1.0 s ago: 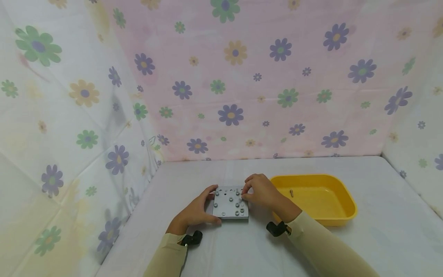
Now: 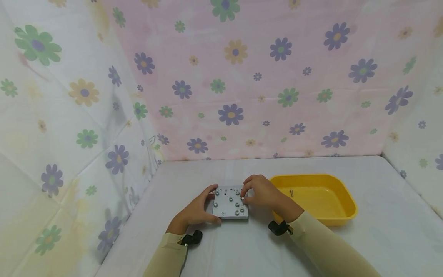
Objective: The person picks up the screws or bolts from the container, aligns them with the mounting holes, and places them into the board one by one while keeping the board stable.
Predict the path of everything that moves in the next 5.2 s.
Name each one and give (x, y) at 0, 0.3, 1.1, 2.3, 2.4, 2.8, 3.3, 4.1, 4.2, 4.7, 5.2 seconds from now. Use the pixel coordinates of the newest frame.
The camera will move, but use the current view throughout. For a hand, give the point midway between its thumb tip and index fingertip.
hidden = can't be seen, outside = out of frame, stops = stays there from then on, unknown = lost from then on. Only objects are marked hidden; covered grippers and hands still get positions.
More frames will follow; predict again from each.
right hand: (238, 200) (237, 200) (238, 198) (259, 187) (261, 186) (269, 184) (278, 183) (288, 193) stops

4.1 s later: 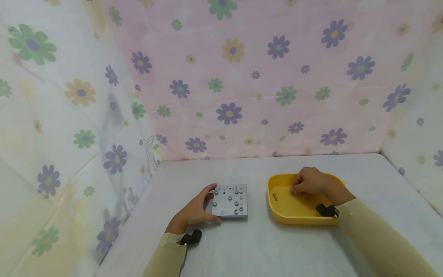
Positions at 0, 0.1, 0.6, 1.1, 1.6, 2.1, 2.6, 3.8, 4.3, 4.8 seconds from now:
small silver screw: (291, 192) (292, 192) (292, 192) (291, 193) (293, 189) (289, 178) (286, 170) (248, 171) (239, 180) (239, 185)
right hand: (287, 192) (287, 193) (287, 193) (288, 195) (289, 191) (284, 179) (279, 172) (242, 172) (234, 181) (234, 185)

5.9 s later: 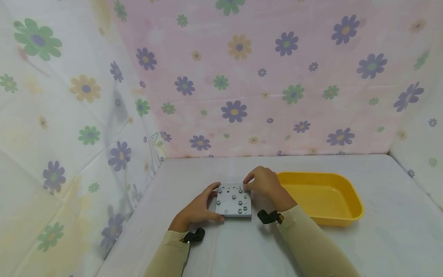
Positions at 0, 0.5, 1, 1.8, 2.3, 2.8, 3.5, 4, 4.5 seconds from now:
right hand: (240, 186) (240, 188) (240, 188) (238, 184) (248, 183) (266, 181) (279, 185) (281, 186) (276, 191)

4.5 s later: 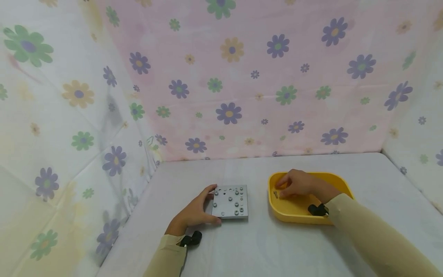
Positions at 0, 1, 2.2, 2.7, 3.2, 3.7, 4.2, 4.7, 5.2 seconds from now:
small silver screw: (276, 194) (275, 194) (278, 189) (273, 184) (269, 177) (262, 175) (247, 176) (229, 184) (224, 189)
right hand: (272, 192) (270, 194) (274, 192) (270, 186) (264, 179) (257, 176) (242, 177) (225, 184) (220, 188)

